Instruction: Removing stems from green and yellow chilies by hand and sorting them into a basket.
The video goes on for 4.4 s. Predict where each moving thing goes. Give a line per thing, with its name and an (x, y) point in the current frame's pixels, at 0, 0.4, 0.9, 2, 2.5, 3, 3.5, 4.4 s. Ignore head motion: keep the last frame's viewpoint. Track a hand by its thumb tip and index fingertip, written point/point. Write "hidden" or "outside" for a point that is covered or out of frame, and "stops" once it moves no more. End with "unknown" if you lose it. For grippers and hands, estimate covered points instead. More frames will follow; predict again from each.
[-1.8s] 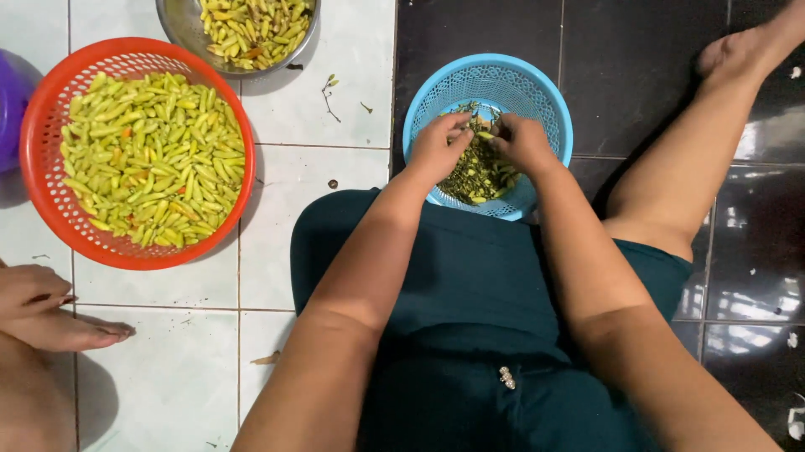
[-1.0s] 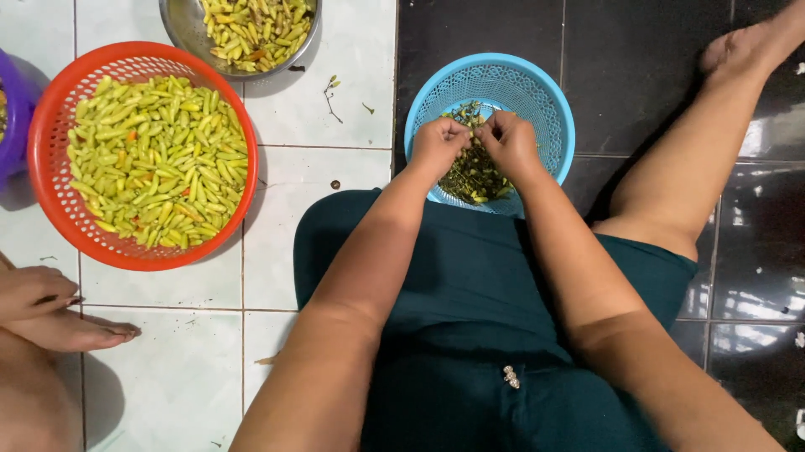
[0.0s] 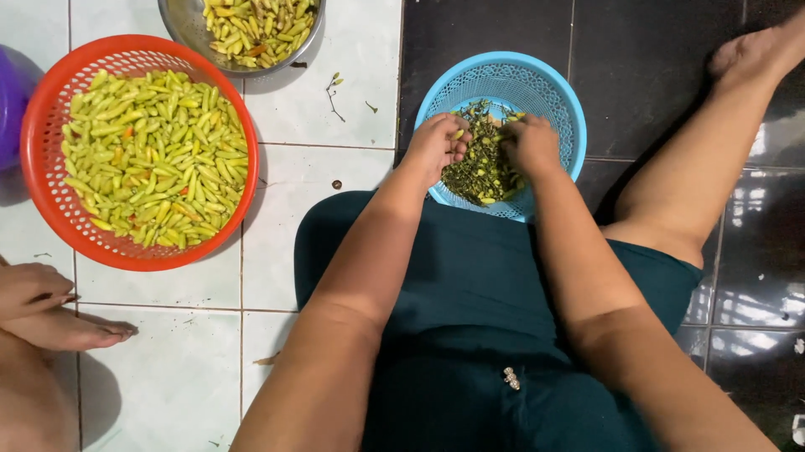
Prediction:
light green chili: hidden (486, 141) (479, 132) (455, 143) (458, 143) (460, 149) hidden hidden
left hand: (457, 123)/(466, 126) (468, 135)/(467, 144) (469, 132)/(471, 142) (462, 127)/(463, 130) (466, 118)/(470, 138) (474, 126)/(471, 143) (470, 117)/(470, 138) (490, 137)/(483, 141)
right hand: (506, 145)/(508, 132) (493, 148)/(498, 142) (489, 134)/(491, 134) (502, 142)/(502, 134) (510, 150)/(512, 144) (504, 156)/(506, 147) (499, 152)/(506, 137) (490, 141)/(490, 140)

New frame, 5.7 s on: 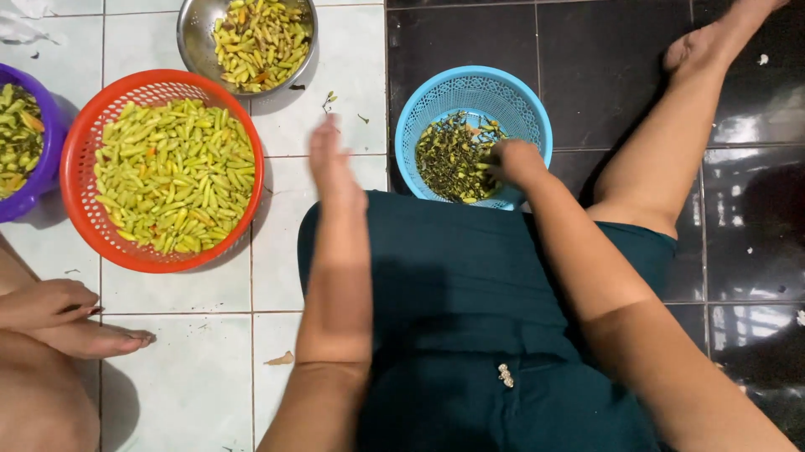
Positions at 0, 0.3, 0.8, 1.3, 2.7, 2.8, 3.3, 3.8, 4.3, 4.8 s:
yellow-green chili: hidden hidden hidden hidden hidden hidden hidden (470, 160) (447, 161) (454, 157)
left hand: (329, 127)/(332, 122) (476, 162)/(469, 159) (463, 160)/(467, 157) (451, 157)/(455, 153) (460, 161)/(464, 163) (455, 159)/(459, 162) (447, 154)/(454, 152) (469, 160)/(469, 163) (466, 154)/(467, 156) (452, 150)/(453, 149)
right hand: (490, 166)/(495, 162) (476, 168)/(476, 164) (486, 162)/(489, 158) (480, 183)/(482, 172) (473, 165)/(478, 165) (473, 159)/(479, 160) (506, 163)/(504, 168) (477, 163)/(481, 157) (478, 156)/(484, 157) (507, 170)/(506, 172)

